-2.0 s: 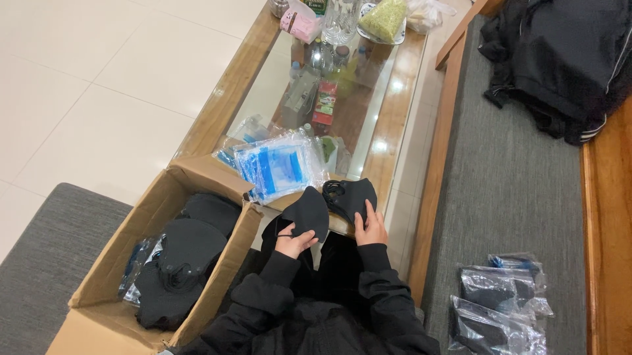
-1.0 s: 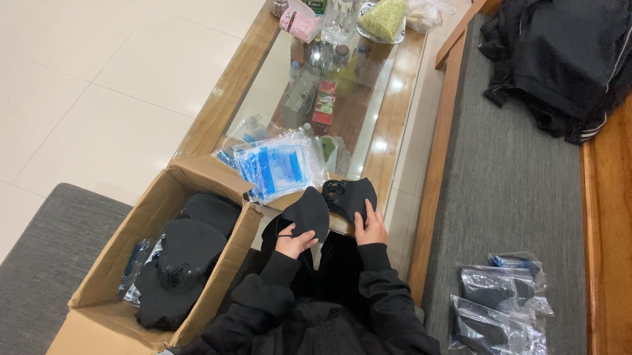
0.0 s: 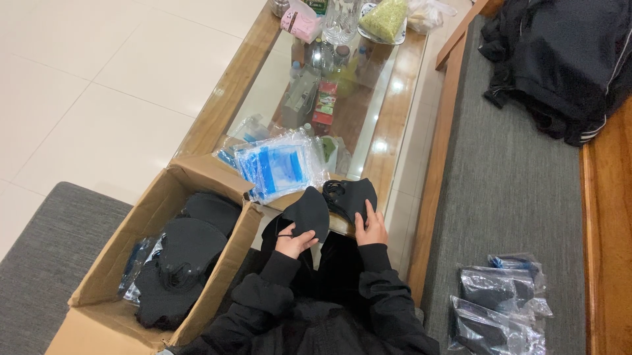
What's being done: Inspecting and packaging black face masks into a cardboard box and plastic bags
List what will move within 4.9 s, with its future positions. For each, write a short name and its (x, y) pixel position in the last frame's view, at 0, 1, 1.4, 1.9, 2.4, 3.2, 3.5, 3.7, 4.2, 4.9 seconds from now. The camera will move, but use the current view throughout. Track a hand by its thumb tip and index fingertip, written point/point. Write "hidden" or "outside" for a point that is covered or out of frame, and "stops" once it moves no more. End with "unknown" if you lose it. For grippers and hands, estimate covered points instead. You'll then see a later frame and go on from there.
single black face mask: (308, 213) (310, 213) (310, 214) (335, 192) (354, 201) (357, 202) (357, 202) (357, 203) (354, 202) hidden
left hand: (315, 232)/(310, 222) (317, 231)/(311, 222) (319, 232)/(309, 223) (310, 234)/(302, 219) (310, 236)/(306, 222) (315, 235)/(314, 223) (316, 235)/(315, 221) (319, 233)/(318, 221) (318, 233)/(318, 221) (329, 214)/(325, 190)
right hand: (359, 213)/(367, 200) (348, 216)/(343, 212) (325, 229)/(326, 228) (347, 207)/(350, 206) (366, 213)/(368, 211) (360, 209)/(385, 196) (358, 210)/(381, 199) (359, 210)/(380, 199) (356, 212)/(374, 205) (351, 213)/(368, 201)

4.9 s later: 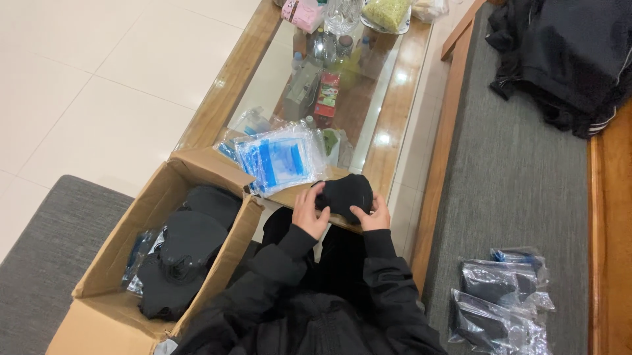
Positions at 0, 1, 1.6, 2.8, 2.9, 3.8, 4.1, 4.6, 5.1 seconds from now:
left hand: (328, 208)/(323, 184) (341, 208)/(348, 188) (340, 207)/(350, 194) (338, 212)/(352, 195) (338, 211)/(352, 195) (338, 213)/(355, 191) (338, 213)/(357, 191) (337, 212)/(359, 188) (339, 210)/(361, 187)

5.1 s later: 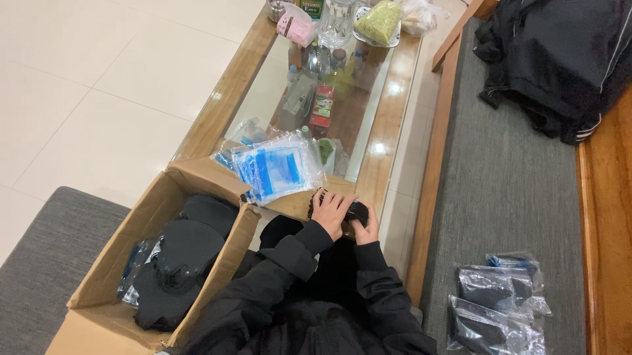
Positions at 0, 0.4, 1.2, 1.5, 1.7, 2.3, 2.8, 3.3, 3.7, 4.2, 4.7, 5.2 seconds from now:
small stack of black face masks: (350, 212) (347, 207) (341, 214) (340, 213) (341, 214) (357, 212) (359, 215) (357, 216) (360, 218) (388, 213) (368, 216) (358, 223)
clear plastic bag with blue strip: (281, 168) (281, 168) (281, 168) (281, 168) (281, 168) (281, 168) (284, 167) (284, 167) (314, 170) (330, 193) (327, 195) (324, 191)
left hand: (336, 217)/(357, 194) (346, 207)/(326, 177) (339, 200)/(333, 191) (348, 207)/(337, 191) (339, 191)/(340, 202) (325, 189)/(312, 170) (312, 193)/(299, 166) (307, 184)/(307, 179) (312, 194)/(319, 183) (341, 213)/(333, 204) (343, 220)/(334, 208) (335, 210)/(333, 209)
right hand: (350, 220)/(356, 202) (349, 217)/(356, 206) (348, 219)/(353, 208) (345, 220)/(349, 211) (345, 219)/(349, 209) (356, 218)/(363, 216) (361, 218)/(370, 215) (365, 216)/(373, 213) (368, 216)/(376, 212) (392, 215)/(400, 212) (370, 220)/(380, 210) (356, 224)/(364, 212)

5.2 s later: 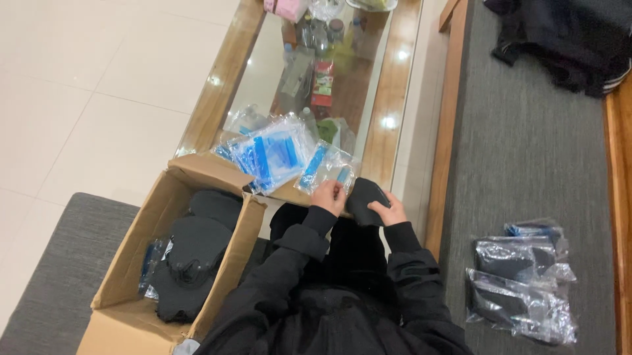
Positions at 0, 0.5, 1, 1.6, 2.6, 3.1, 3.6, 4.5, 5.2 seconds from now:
small stack of black face masks: (367, 201) (367, 194) (370, 190) (354, 198) (342, 210) (328, 185) (363, 182) (365, 183) (378, 186)
clear plastic bag with blue strip: (329, 172) (341, 176) (353, 177) (339, 185) (342, 205) (337, 189) (361, 185) (363, 184) (380, 189)
left hand: (343, 190)/(341, 189) (352, 195)/(350, 194) (363, 209)/(361, 202) (343, 198)/(336, 187) (342, 211)/(339, 194) (321, 181)/(331, 179) (335, 197)/(321, 172) (323, 226)/(327, 216) (328, 222)/(332, 213)
right hand: (365, 202)/(373, 189) (362, 196)/(371, 178) (366, 184)/(374, 177) (361, 201)/(363, 194) (352, 205)/(356, 187) (347, 202)/(373, 175) (357, 196)/(378, 171) (361, 198)/(379, 177) (378, 200)/(397, 182)

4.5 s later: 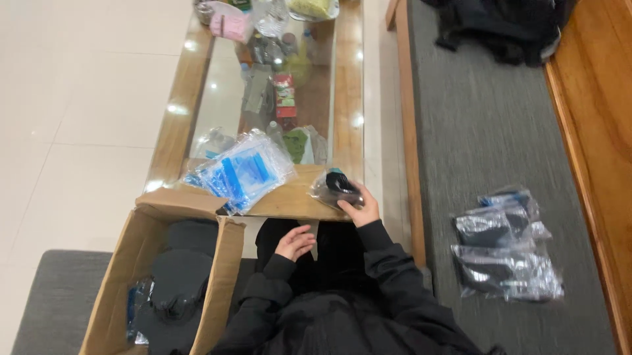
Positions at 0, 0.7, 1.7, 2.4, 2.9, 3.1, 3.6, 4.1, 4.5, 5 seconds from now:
small stack of black face masks: (340, 187) (350, 187) (463, 213) (492, 217) (485, 212) stops
clear plastic bag with blue strip: (337, 188) (348, 190) (462, 211) (498, 216) (494, 209) stops
left hand: (307, 237)/(310, 226) (311, 232)/(314, 222) (304, 234)/(310, 224) (302, 238)/(309, 228) (308, 241)/(313, 230) (313, 255)/(315, 243) (154, 321)/(143, 309) (173, 278)/(154, 274) (180, 267)/(158, 266) (175, 274)/(145, 271)
right hand: (337, 202)/(350, 179) (353, 201)/(368, 180) (462, 214)/(485, 216) (485, 218)/(520, 232) (448, 214)/(476, 205) (381, 221)/(394, 211) (330, 248)/(326, 244) (325, 247)/(320, 246) stops

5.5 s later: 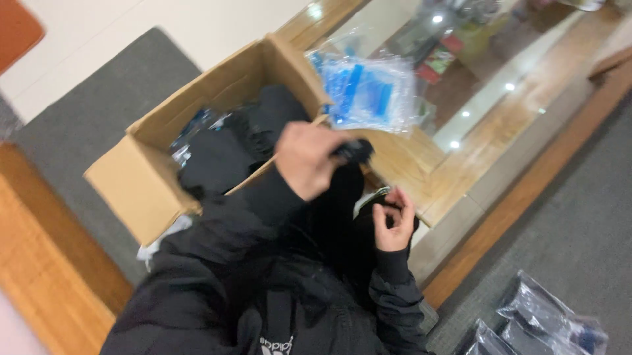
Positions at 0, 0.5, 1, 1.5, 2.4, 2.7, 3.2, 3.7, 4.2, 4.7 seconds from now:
thick stack of black face masks: (348, 153) (427, 181) (427, 173) (421, 177) (396, 178) (387, 183) stops
left hand: (344, 159)/(350, 137) (430, 186)/(436, 170) (423, 183)/(438, 156) (412, 186)/(417, 167) (409, 194)/(396, 175) (394, 198)/(384, 183) (386, 194)/(379, 175) (385, 196)/(376, 178) (391, 193)/(380, 177) (389, 201)/(382, 183)
right hand: (377, 204)/(398, 189) (424, 188)/(446, 172) (425, 185)/(442, 169) (424, 188)/(436, 173) (405, 192)/(417, 184) (394, 196)/(427, 188) (391, 206)/(421, 192) (395, 210)/(418, 198) (400, 210)/(412, 200) (408, 204)/(412, 199)

